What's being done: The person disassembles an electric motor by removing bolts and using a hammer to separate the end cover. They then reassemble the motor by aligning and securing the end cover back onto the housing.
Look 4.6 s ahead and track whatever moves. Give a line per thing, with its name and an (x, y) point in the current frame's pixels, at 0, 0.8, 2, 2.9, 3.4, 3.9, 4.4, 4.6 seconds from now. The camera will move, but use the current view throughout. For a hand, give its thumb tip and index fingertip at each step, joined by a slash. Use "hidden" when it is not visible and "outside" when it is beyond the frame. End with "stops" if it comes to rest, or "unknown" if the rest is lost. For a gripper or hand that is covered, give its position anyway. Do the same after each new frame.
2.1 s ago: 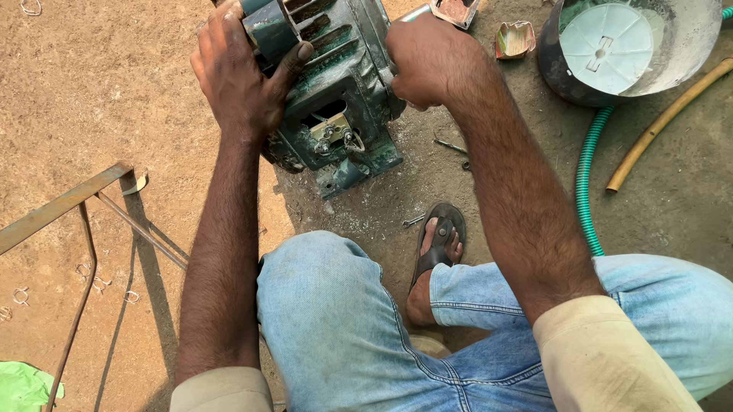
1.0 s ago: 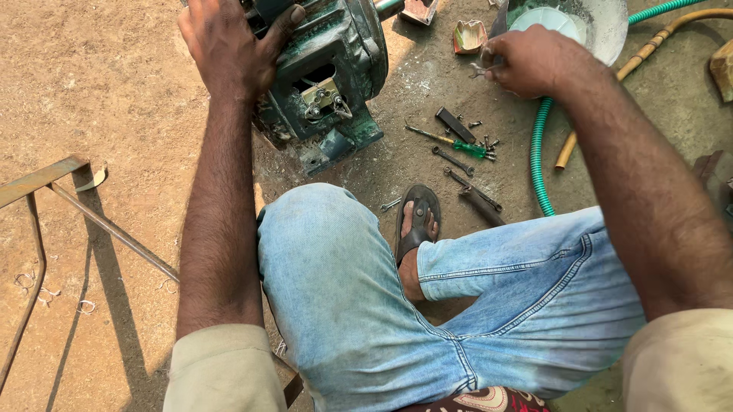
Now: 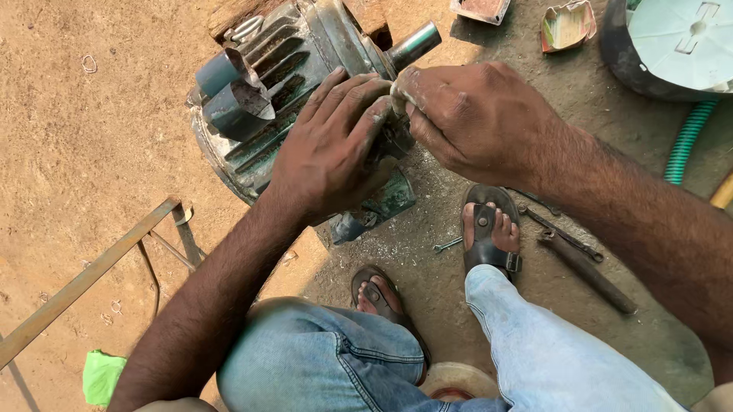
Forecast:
small open-ended steel wrench: (479, 128) (421, 123) (411, 106) (415, 101) (410, 102) (408, 110) (406, 118) (405, 116)
dark flat steel bar: (521, 144) (521, 144) (530, 112) (408, 136) (543, 102) (411, 127) (409, 133) (397, 132)
left hand: (392, 169)/(388, 90) (403, 123)/(415, 105) (405, 122)/(400, 107) (398, 110)/(396, 101) (400, 121)/(397, 94) (406, 129)/(393, 114) (402, 129)/(394, 114) (398, 125)/(389, 110)
right hand: (414, 118)/(422, 105) (515, 88)/(522, 78) (504, 167)/(528, 82) (433, 170)/(438, 105) (446, 167)/(448, 97) (450, 166)/(456, 99) (418, 165)/(428, 87) (407, 166)/(419, 92)

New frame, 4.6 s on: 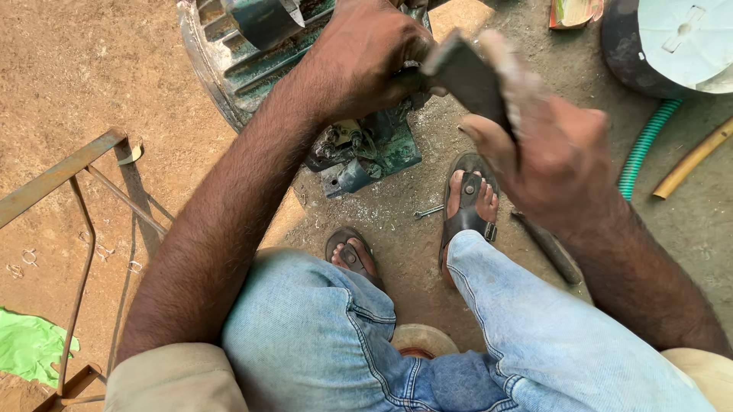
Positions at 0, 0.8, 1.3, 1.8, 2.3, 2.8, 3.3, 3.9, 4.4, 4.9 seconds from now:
small open-ended steel wrench: (442, 72) (440, 63) (439, 58) (444, 66) (449, 74) (450, 82) (450, 89) (443, 107) (449, 100) (437, 64)
dark flat steel bar: (470, 82) (457, 90) (634, 93) (456, 102) (530, 99) (453, 110) (543, 135) (542, 110) (559, 136) (477, 110)
left hand: (431, 82)/(424, 64) (425, 83)/(419, 62) (428, 83)/(425, 66) (435, 96)/(427, 75) (436, 78)/(426, 71) (439, 85)/(428, 68) (431, 81)/(421, 75) (426, 109)/(425, 81) (430, 93)/(430, 73) (429, 90)/(430, 69)
right hand: (470, 123)/(500, 39) (475, 133)/(497, 71) (466, 133)/(498, 50) (469, 132)/(493, 59) (487, 136)/(526, 19) (454, 151)/(472, 76) (457, 166)/(480, 101) (516, 149)/(550, 92) (518, 179)/(574, 96) (463, 156)/(478, 91)

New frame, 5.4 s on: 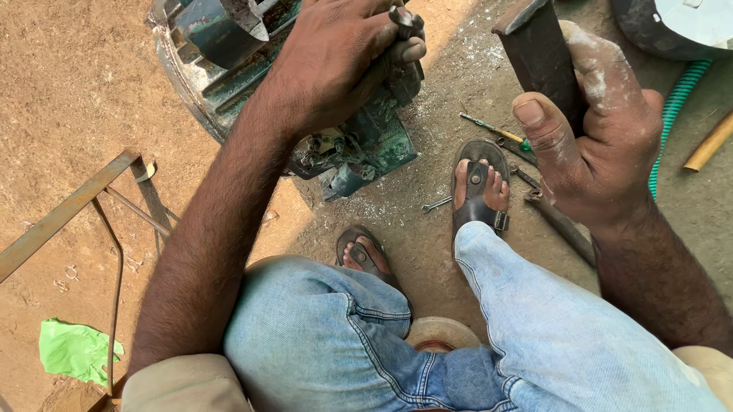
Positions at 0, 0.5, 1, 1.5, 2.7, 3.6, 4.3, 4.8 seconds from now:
small open-ended steel wrench: (400, 21) (407, 16) (423, 52) (377, 1) hidden (378, 6) (389, 3) (388, 4)
dark flat steel bar: (542, 66) (539, 81) (541, 83) (551, 93) (620, 84) stops
left hand: (414, 54)/(395, 53) (402, 49)/(394, 42) (426, 74)/(413, 56) (390, 26)/(389, 33) outside/(365, 16) (370, 30)/(352, 19) (375, 29)/(360, 16) (378, 31)/(360, 19)
right hand: (519, 105)/(544, 44) (518, 99)/(542, 67) (523, 99)/(544, 70) (544, 104)/(565, 96) (408, 87)/(413, 64) (410, 78)/(407, 60) stops

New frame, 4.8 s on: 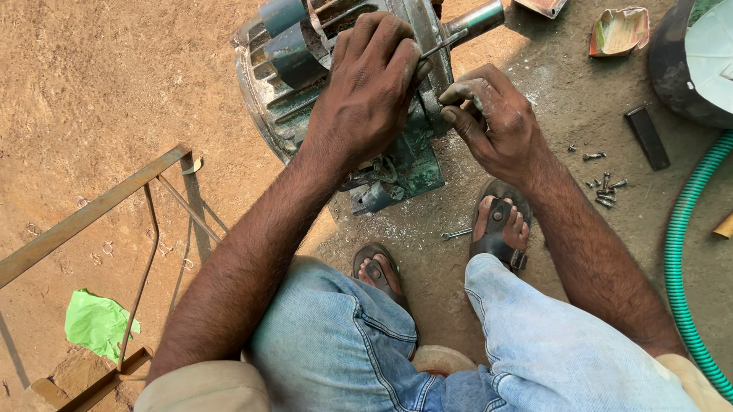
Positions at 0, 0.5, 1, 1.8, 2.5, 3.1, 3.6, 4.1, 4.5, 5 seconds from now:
small open-ended steel wrench: (438, 47) (426, 30) (426, 33) stops
left hand: (426, 68)/(412, 57) (421, 60)/(411, 54) (417, 65)/(411, 59) (416, 62)/(409, 58) (411, 67)/(407, 62) stops

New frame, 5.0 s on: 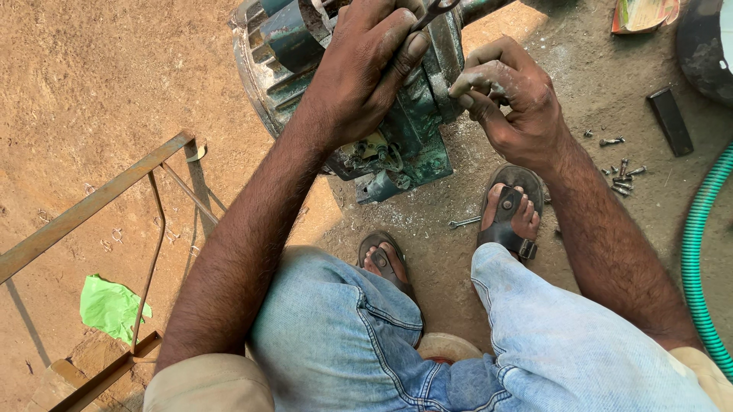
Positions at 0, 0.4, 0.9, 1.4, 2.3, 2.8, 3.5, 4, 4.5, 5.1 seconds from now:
small open-ended steel wrench: (432, 11) (431, 12) (432, 14) (430, 20) outside outside outside outside (428, 13) (433, 22)
short steel bolt: (454, 92) (454, 88) (460, 90) (552, 160) (561, 200) (588, 203) (586, 199) (586, 197) hidden hidden
left hand: (416, 48)/(414, 40) (419, 48)/(410, 44) (421, 48)/(407, 52) (433, 44)/(411, 59) (428, 19)/(407, 38) (394, 26)/(378, 49) (388, 25)/(375, 48) (398, 26)/(379, 48) (437, 34)/(409, 46) (444, 35)/(418, 53)
right hand: (462, 93)/(460, 88) (464, 91)/(460, 79) (478, 82)/(472, 73) (553, 168)/(560, 155) (557, 211)/(568, 207) (590, 207)/(594, 203) (587, 202)/(593, 202) (588, 203)/(594, 204) (594, 196)/(608, 186) (605, 200)/(606, 194)

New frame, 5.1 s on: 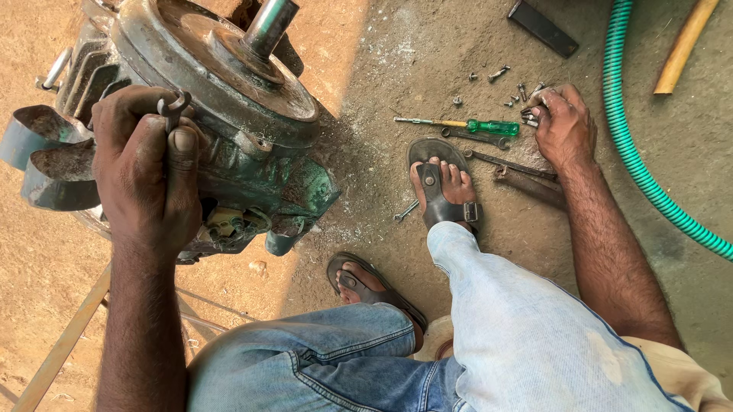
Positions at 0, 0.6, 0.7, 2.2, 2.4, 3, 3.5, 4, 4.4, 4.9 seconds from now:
small open-ended steel wrench: (173, 112) (191, 121) (222, 133) hidden (492, 104) (576, 109) (576, 93) (572, 102) stops
green-handled screwdriver: (460, 125) (460, 125) (460, 125) (460, 125) (460, 125) (460, 125) (460, 125) (454, 111) (488, 99) (597, 75)
left hand: (189, 121)/(188, 142) (204, 129)/(197, 142) (226, 136)/(211, 149) (263, 103)/(231, 54) (241, 132)/(216, 102) (227, 124)/(197, 97) (226, 124)/(200, 103) (227, 126)/(205, 105) (224, 121)/(204, 106) (223, 115)/(202, 100)
right hand: (537, 112)/(536, 105) (532, 105)/(540, 91) (503, 102)/(510, 87) (434, 93)/(433, 98) (512, 104)/(509, 108) (580, 124)/(575, 124) (544, 119)/(553, 111) (485, 123)/(490, 105) (510, 123)/(521, 115) (557, 116)/(570, 106)

